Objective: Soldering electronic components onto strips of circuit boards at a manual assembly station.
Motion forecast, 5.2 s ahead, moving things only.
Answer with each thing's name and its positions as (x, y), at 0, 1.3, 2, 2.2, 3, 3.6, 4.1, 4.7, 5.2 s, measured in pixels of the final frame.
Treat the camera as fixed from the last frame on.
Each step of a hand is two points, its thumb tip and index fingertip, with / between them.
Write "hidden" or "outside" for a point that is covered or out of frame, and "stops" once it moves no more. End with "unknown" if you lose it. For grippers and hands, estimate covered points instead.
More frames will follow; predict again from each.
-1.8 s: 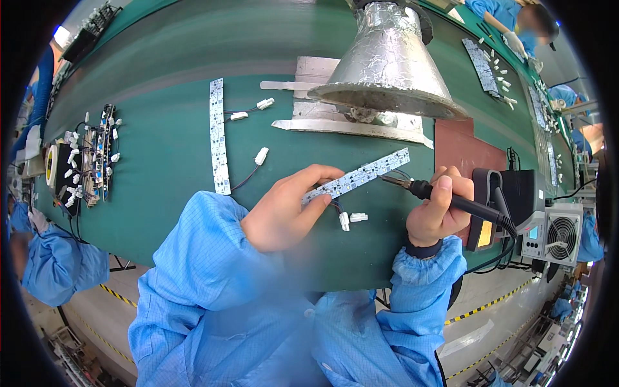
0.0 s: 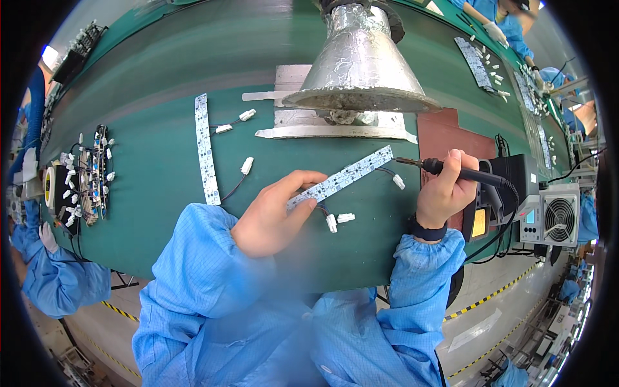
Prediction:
white circuit strip with wired connectors: (340, 179) (341, 187) (326, 186) (324, 186) (320, 185) (318, 170) (309, 160) stops
left hand: (311, 201)/(323, 179) (313, 222)/(321, 190) (301, 213)/(305, 195) (297, 211)/(304, 194) (336, 201)/(342, 173) (338, 186)/(348, 161) (332, 169)/(335, 144) (334, 163)/(336, 146) (335, 159)/(337, 149)
right hand: (456, 151)/(447, 156) (471, 155)/(462, 157) (471, 155)/(460, 158) (472, 153)/(459, 157) stops

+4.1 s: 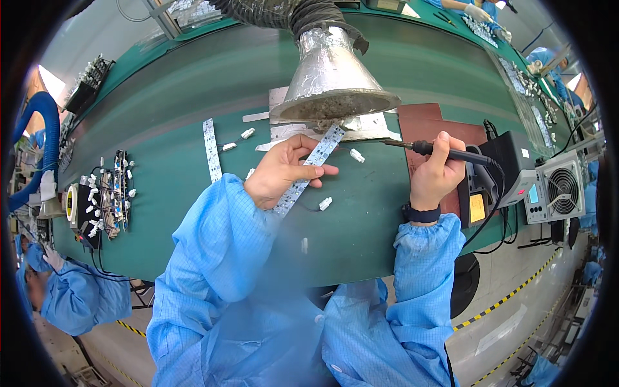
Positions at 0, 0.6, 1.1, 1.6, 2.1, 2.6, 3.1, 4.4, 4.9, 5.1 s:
white circuit strip with wired connectors: (308, 170) (308, 173) (307, 175) (310, 179) (264, 180) (205, 159) (196, 160) (207, 163) (214, 163) (214, 163)
left hand: (322, 170)/(324, 150) (324, 166)/(326, 152) (324, 162)/(327, 155) (325, 181)/(324, 156) (254, 213)/(254, 190) (212, 175)/(201, 165) (197, 172)/(191, 169) (211, 178)/(204, 167) (135, 212)/(120, 204) (132, 211)/(122, 206)

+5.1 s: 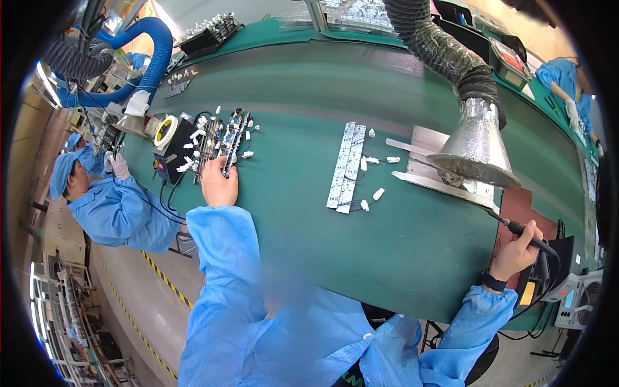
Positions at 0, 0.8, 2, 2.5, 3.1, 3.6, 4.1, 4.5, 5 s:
bunch of circuit strips with wired connectors: (232, 141) (243, 141) (243, 140) (249, 136) stops
left hand: (232, 168)/(224, 159) (233, 149)/(222, 146) (239, 146)/(232, 144) (247, 146)/(237, 140) (248, 149)/(231, 141) (249, 147)/(230, 138) (232, 146)/(227, 148) stops

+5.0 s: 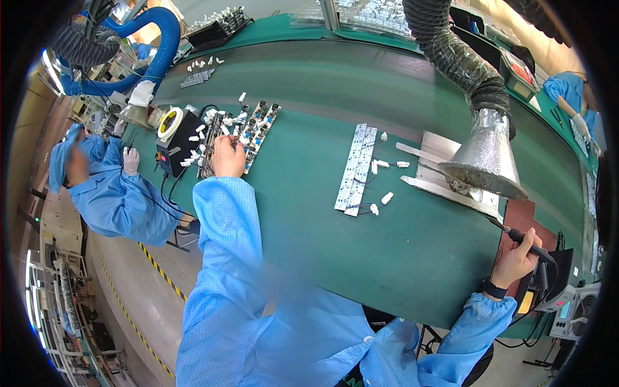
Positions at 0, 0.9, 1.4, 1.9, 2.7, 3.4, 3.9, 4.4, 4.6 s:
black soldering iron: (522, 239) (522, 239) (523, 239) (518, 236) (522, 236) (500, 223) (513, 301) (493, 285) (483, 283)
bunch of circuit strips with wired connectors: (253, 134) (257, 136) (260, 132) (253, 142) (411, 280) (418, 276) (427, 289) (425, 293) (423, 287)
left hand: (240, 143)/(236, 141) (263, 143)/(243, 130) (265, 138)/(251, 123) (250, 170)/(246, 150) (381, 289)/(387, 252) (391, 278)/(404, 249) (397, 292)/(415, 271) (394, 293)/(413, 275) (398, 281)/(402, 254)
right hand: (532, 231)/(524, 234) (533, 231)/(524, 235) (534, 230)/(526, 233) (529, 224)/(521, 227) (531, 224)/(523, 228) (511, 213)/(502, 218) (517, 297)/(526, 294) (497, 291)/(498, 275) (487, 286)/(487, 270)

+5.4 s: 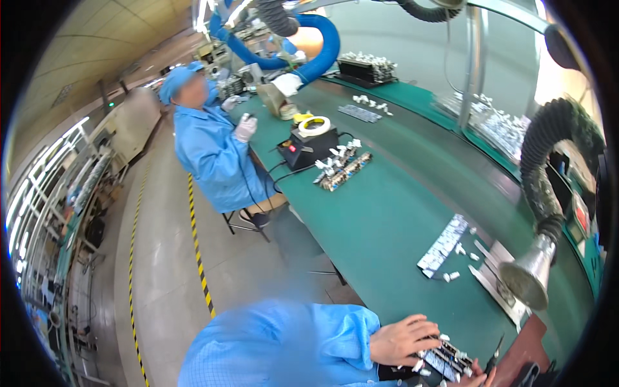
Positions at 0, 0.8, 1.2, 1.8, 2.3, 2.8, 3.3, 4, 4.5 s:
bunch of circuit strips with wired connectors: (444, 359) (436, 353) (434, 342) stops
white circuit strip with wired connectors: hidden hidden (463, 328) (463, 326) (478, 328) (464, 333) (470, 326) (461, 330) hidden
left hand: (420, 360)/(438, 339) (401, 346)/(426, 342) (410, 317)/(424, 311) (431, 317)/(439, 314) (437, 318)/(447, 320) (433, 327)/(442, 321) (449, 318)/(456, 308) (449, 330)/(451, 323) (460, 337)/(469, 328)
right hand: (486, 376)/(491, 366) (479, 379)/(487, 369) (478, 379)/(489, 367) (478, 379)/(490, 368) (475, 386)/(487, 378) (475, 381)/(488, 375) (475, 381)/(488, 376) (486, 381)/(497, 374) (486, 368)/(499, 359)

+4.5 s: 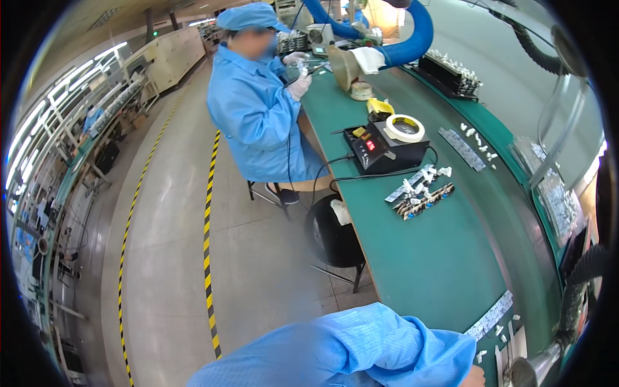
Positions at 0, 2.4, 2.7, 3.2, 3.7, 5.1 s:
left hand: outside outside outside outside outside outside/(485, 381)

